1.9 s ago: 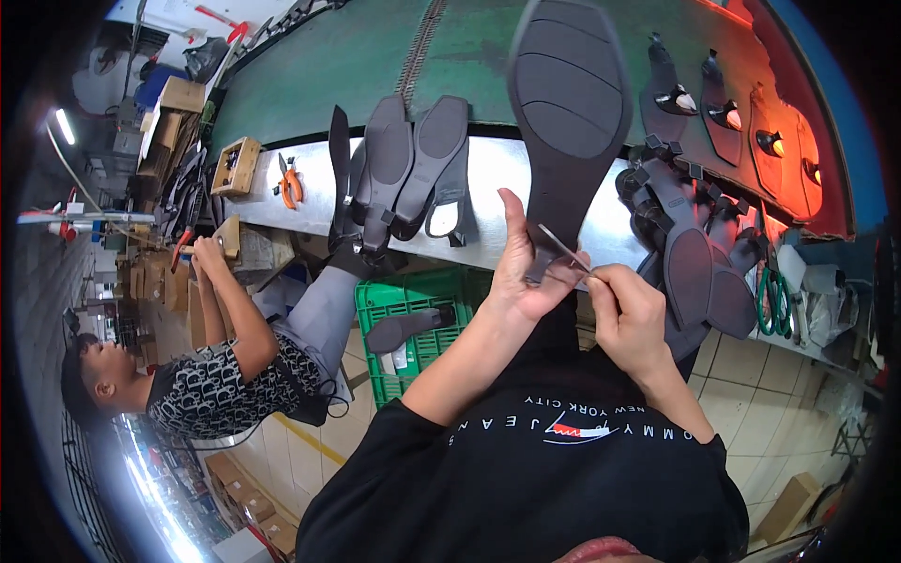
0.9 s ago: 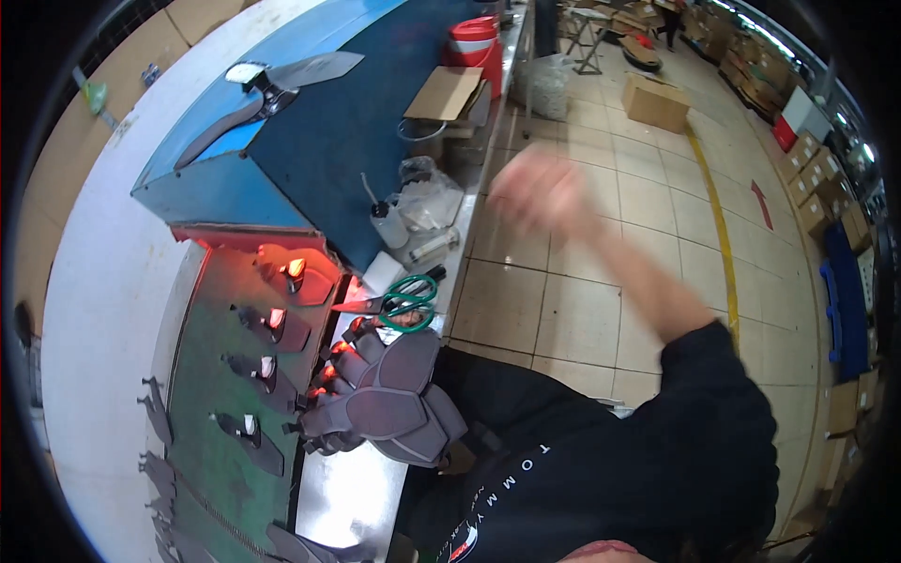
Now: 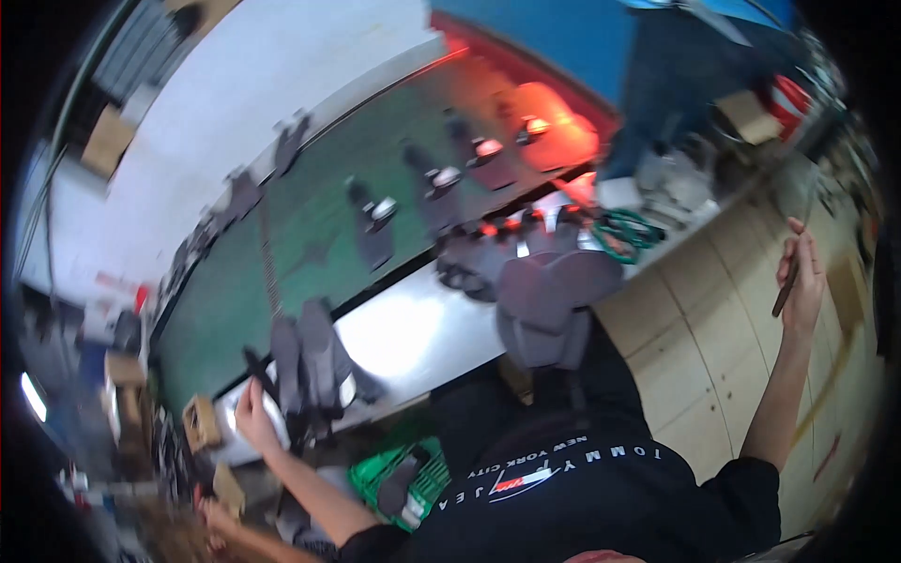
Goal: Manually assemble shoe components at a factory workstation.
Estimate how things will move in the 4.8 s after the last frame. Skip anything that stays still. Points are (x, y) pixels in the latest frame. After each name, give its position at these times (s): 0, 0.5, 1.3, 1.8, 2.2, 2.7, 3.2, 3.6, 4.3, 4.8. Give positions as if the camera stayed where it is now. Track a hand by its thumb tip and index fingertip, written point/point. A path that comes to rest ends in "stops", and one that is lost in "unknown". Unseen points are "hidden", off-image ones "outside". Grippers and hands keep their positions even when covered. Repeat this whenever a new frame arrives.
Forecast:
wooden-handled awl: (788, 284) (430, 306) (452, 313) stops
dark flexible shoe sole: (369, 225) (369, 225) (373, 199) (542, 305) (645, 227) (498, 309) (459, 360) (460, 362) (467, 363) (470, 358)
black shoe heel with white base: (379, 213) (379, 213) (367, 219) (492, 363) (449, 347) (457, 358) (424, 360) (426, 361) (434, 365) (438, 364)
left hand: (255, 381)/(254, 377) (373, 218)/(347, 211) (359, 240)/(347, 229) (431, 377)/(425, 352) (403, 343)/(392, 321) (446, 379)/(439, 347) (439, 385)/(426, 358) (445, 382)/(431, 356) (444, 390)/(436, 362) (444, 391)/(438, 367)
right hand: (804, 247)/(793, 230) (446, 326)/(423, 308) (481, 301)/(468, 286) (491, 279)/(494, 277) (524, 264)/(539, 244) (526, 343)/(503, 285) (502, 375)/(476, 344) (501, 375)/(477, 343) (496, 375)/(465, 348) (505, 367)/(478, 342)

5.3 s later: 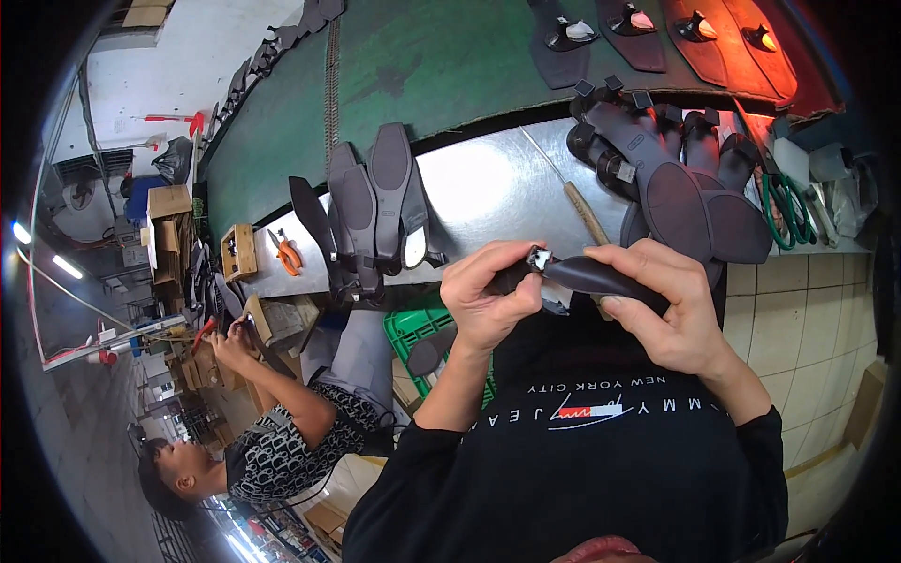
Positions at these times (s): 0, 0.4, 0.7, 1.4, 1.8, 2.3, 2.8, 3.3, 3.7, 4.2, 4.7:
dark flexible shoe sole: (602, 280) (601, 290) (603, 300) (607, 295) (612, 277) (608, 277) (607, 278) (589, 284) (595, 293) (601, 301) (589, 302)
black shoe heel with white base: (527, 270) (544, 266) (551, 281) (563, 288) (571, 277) (564, 274) (559, 270) (551, 279) (561, 291) (562, 296) (531, 301)
left hand: (532, 273)/(532, 242) (538, 287)/(534, 250) (539, 302)/(542, 265) (539, 300)/(563, 272) (546, 286)/(564, 241) (553, 284)/(565, 237) (553, 273)/(562, 232) (536, 248)/(553, 216) (552, 251)/(573, 262) (569, 275)/(577, 274) (537, 285)/(544, 273)
right hand: (615, 304)/(600, 255) (616, 313)/(602, 263) (615, 318)/(603, 271) (610, 313)/(597, 271) (609, 294)/(598, 258) (604, 299)/(594, 284) (599, 314)/(596, 287) (597, 304)/(597, 283) (594, 295)/(612, 288) (599, 294)/(618, 286) (583, 295)/(589, 283)

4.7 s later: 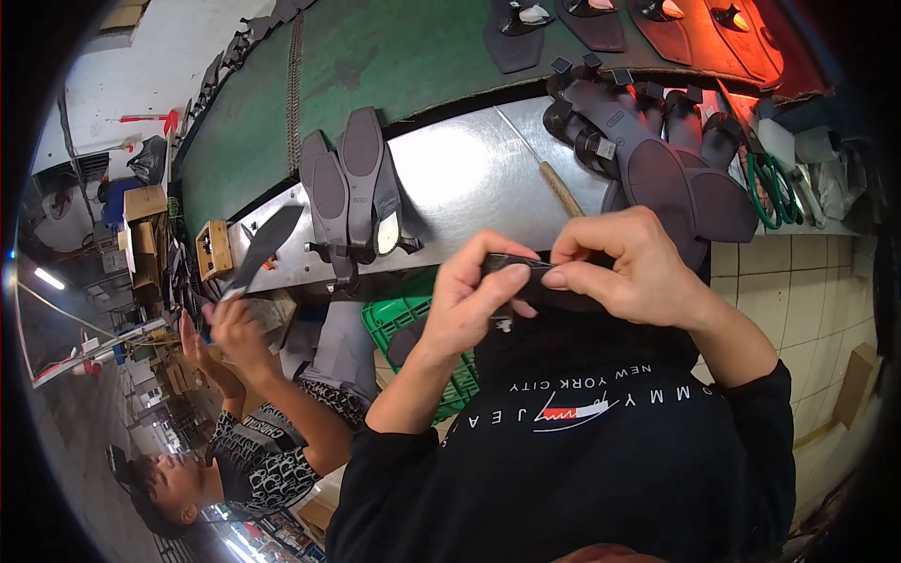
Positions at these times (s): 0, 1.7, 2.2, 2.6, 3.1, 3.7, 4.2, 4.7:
wooden-handled awl: (545, 167) (558, 241) (555, 266) (538, 249) (535, 248) (535, 274) (581, 216) (585, 183)
dark flexible shoe sole: (570, 284) (531, 133) (577, 160) (591, 170) (428, 124) (457, 137) (233, 272) (313, 182)
black shoe heel with white base: (510, 286) (500, 236) (494, 238) (492, 248) (501, 244) (504, 248) (304, 317) (317, 238)
left hand: (516, 268)/(522, 256) (441, 204)/(477, 211) (409, 212)/(478, 223) (397, 214)/(471, 229) (417, 203)/(480, 208) (416, 199)/(491, 224) (252, 325)/(272, 294) (270, 205)/(261, 194)
right hand: (564, 277)/(570, 265) (553, 234)/(516, 212) (540, 247)/(517, 232) (539, 254)/(532, 247) (536, 253)/(536, 250) (530, 298)/(534, 297) (577, 223)/(573, 236) (593, 195)/(573, 178)

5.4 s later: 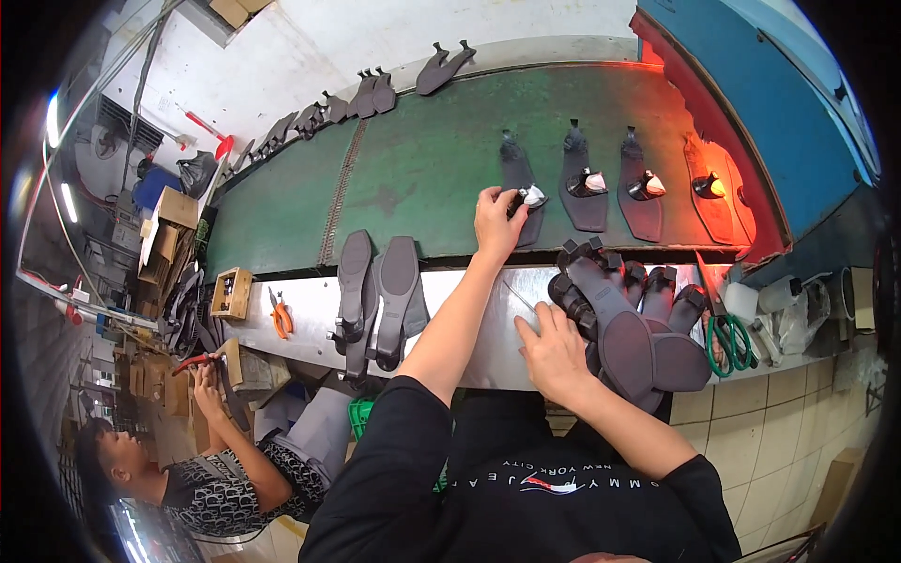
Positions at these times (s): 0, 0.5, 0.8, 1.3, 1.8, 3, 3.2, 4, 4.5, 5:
dark flexible shoe sole: (518, 190) (551, 348) (610, 347) (534, 405) (531, 403) (533, 403) (532, 403) (538, 409) (544, 405) (546, 403)
black shoe heel with white base: (528, 198) (523, 328) (510, 378) (495, 389) (498, 386) (502, 386) (503, 387) (508, 400) (516, 402) (517, 400)
left hand: (524, 205)/(512, 192) (515, 350)/(507, 330) (494, 380)/(505, 358) (485, 400)/(488, 371) (493, 406)/(493, 375) (498, 409)/(499, 376) (498, 409)/(500, 376) (494, 414)/(510, 389) (499, 409)/(520, 377) (504, 405)/(523, 372)
right hand: (529, 347)/(525, 322) (608, 295)/(579, 304) (614, 358)/(603, 323) (549, 431)/(550, 380) (549, 424)/(545, 385) (551, 424)/(543, 387) (549, 422)/(542, 387) (543, 427)/(538, 393) (546, 419)/(540, 385) (543, 422)/(538, 410)

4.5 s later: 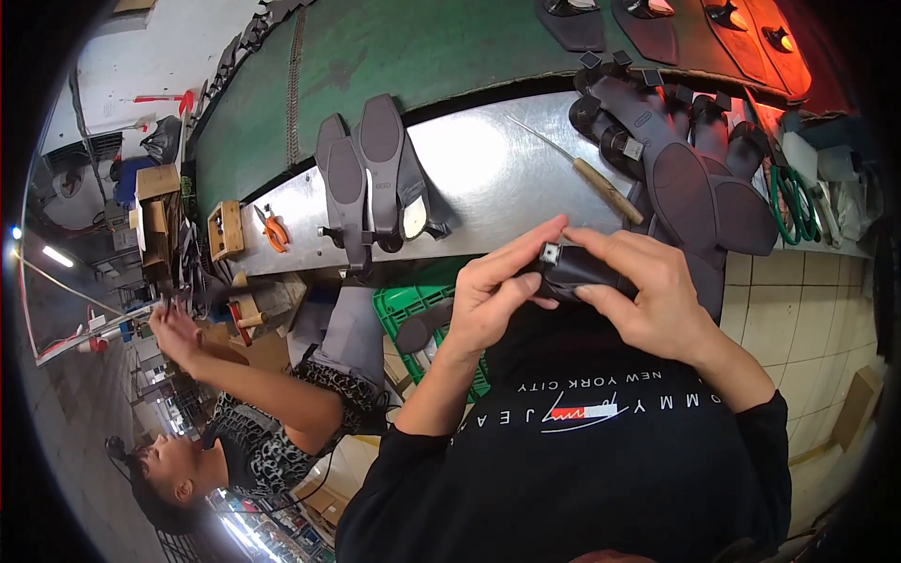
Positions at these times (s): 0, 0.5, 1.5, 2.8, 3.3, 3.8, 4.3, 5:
dark flexible shoe sole: (591, 273) (594, 269) (596, 270) (596, 285) (560, 292) (558, 319) (570, 317) (569, 322)
black shoe heel with white base: (552, 270) (553, 266) (554, 269) (548, 262) (513, 294) (523, 323) (534, 322) (523, 326)
green plastic crate: (425, 335) (425, 335) (425, 335) (464, 313) (449, 310) stops
left hand: (531, 280)/(552, 235) (537, 274)/(556, 227) (532, 249)/(522, 197) (402, 271)/(395, 270) (452, 272)/(507, 271) (507, 296)/(531, 285) (537, 308)/(552, 292) (549, 311)/(539, 307)
right hand: (594, 290)/(582, 244) (590, 294)/(583, 278) (592, 301)/(587, 287) (592, 306)/(591, 288) (568, 327)/(556, 316) (560, 321)/(574, 312) (576, 318)/(590, 316) (573, 325)/(578, 319)

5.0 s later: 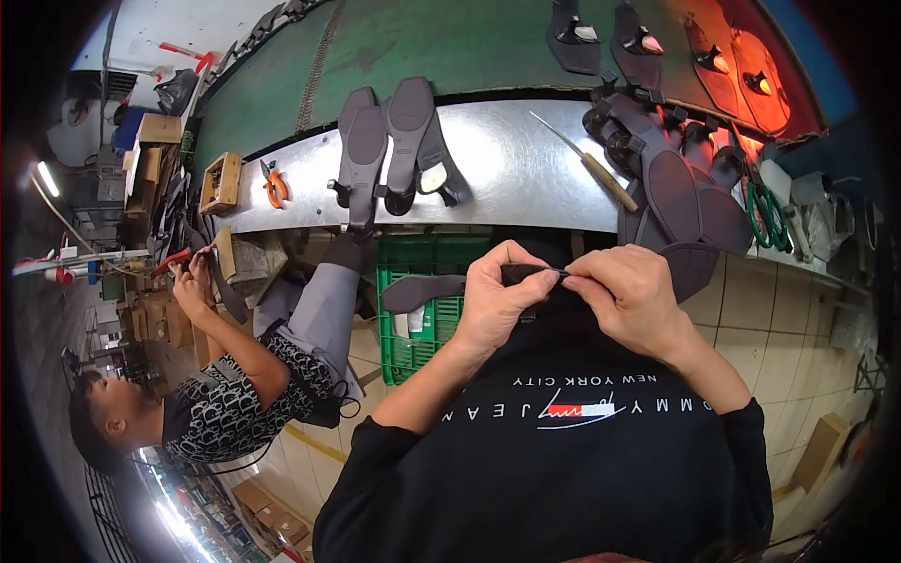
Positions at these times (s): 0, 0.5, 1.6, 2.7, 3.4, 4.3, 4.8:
wooden-handled awl: (586, 159) (586, 159) (561, 236) (596, 223) (570, 225) (563, 241) (624, 174)
dark flexible shoe sole: (570, 281) (531, 139) (552, 120) (591, 139) (539, 92) (482, 79) (359, 117)
black shoe heel with white base: (527, 283) (472, 239) (516, 218) (519, 204) (531, 215) (490, 181) hidden
left hand: (551, 273)/(540, 270) (455, 214)/(469, 195) (497, 171)/(504, 178) (459, 163)/(524, 187) (477, 158)/(530, 177) (432, 129)/(496, 135) (354, 100)/(345, 96)
right hand: (575, 282)/(581, 275) (642, 123)/(632, 103) (565, 236)/(553, 178) (593, 216)/(570, 227) (564, 238)/(564, 233) (568, 252)/(568, 252) (633, 185)/(617, 164)

